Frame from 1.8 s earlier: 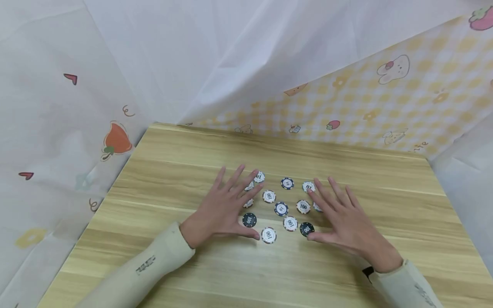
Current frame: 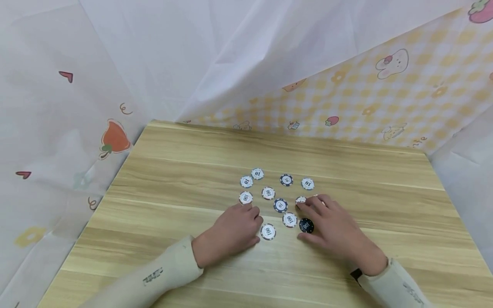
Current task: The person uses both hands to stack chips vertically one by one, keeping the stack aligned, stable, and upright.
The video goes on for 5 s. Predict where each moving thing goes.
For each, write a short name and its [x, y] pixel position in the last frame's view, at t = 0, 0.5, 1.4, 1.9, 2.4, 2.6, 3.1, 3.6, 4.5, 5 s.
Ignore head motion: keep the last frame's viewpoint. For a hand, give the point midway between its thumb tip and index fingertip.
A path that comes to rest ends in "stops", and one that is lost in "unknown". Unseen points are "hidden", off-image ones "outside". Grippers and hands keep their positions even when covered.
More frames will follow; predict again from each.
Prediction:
white 100 poker chip: [268, 231] [269, 231] [273, 231] [273, 231] [274, 231] [275, 230] [279, 226] [287, 223] stops
left hand: [253, 233] [258, 232] [262, 231] [267, 232] [267, 231] [268, 230] [272, 227] [281, 224] [285, 223] [285, 223]

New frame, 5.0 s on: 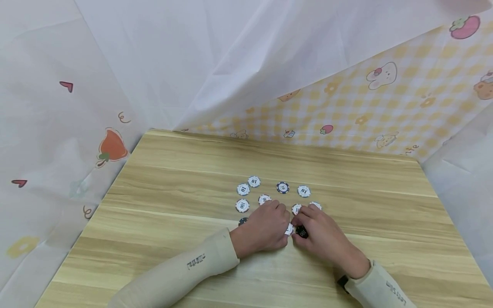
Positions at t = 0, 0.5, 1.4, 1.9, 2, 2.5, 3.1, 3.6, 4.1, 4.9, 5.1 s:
black poker chip: [302, 232] [303, 231] [303, 232] [303, 232] [303, 232] [302, 232] [301, 230] [295, 229] [292, 228] [288, 227] [287, 227]
left hand: [281, 229] [275, 228] [268, 236] stops
right hand: [291, 232] [292, 232] [301, 235] [303, 236] [303, 236] [301, 235] [299, 233] [295, 232] [291, 231] [287, 230] [286, 229]

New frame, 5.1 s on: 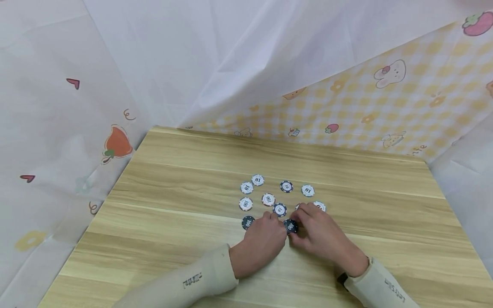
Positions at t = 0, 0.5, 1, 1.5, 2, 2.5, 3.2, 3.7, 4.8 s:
left hand: [275, 235] [275, 235] [266, 237] [252, 225] [244, 226] [243, 225] [240, 227] [239, 227] [244, 224]

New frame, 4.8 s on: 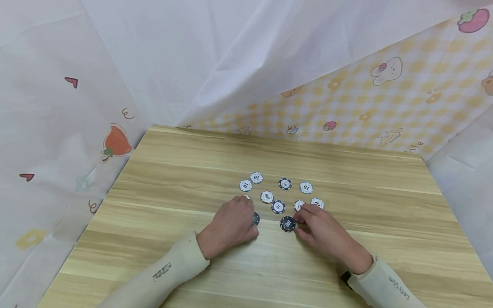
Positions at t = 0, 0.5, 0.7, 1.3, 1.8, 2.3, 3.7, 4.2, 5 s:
dark green-black poker chip: [255, 219] [261, 220] [263, 221] [269, 221] [272, 222] [274, 222] [283, 222] [286, 222] [289, 223]
left hand: [243, 221] [250, 223] [253, 224] [261, 221] [263, 222] [266, 223] [275, 222] [278, 224] [280, 223]

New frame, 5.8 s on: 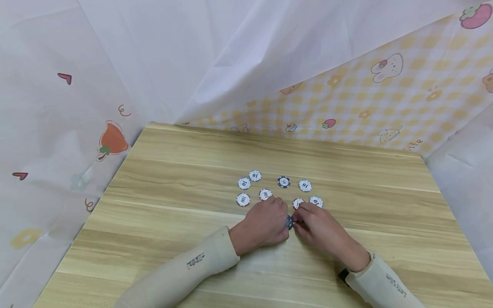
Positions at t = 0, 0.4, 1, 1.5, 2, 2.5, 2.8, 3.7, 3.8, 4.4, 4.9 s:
right hand: [292, 224] [293, 225] [293, 226] [297, 227] [306, 222] [312, 218] [315, 210] stops

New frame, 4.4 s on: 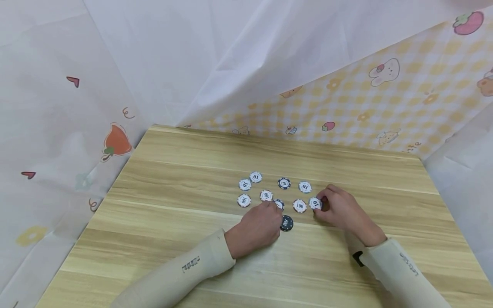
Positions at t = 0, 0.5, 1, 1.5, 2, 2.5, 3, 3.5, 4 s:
white 10 poker chip: [316, 204] [315, 204] [316, 205] [315, 206] [313, 207] [309, 209] [305, 212] [302, 214] [297, 216]
right hand: [316, 207] [315, 208] [316, 210] [315, 211] [312, 212] [309, 214] [305, 216] [301, 218] [297, 219]

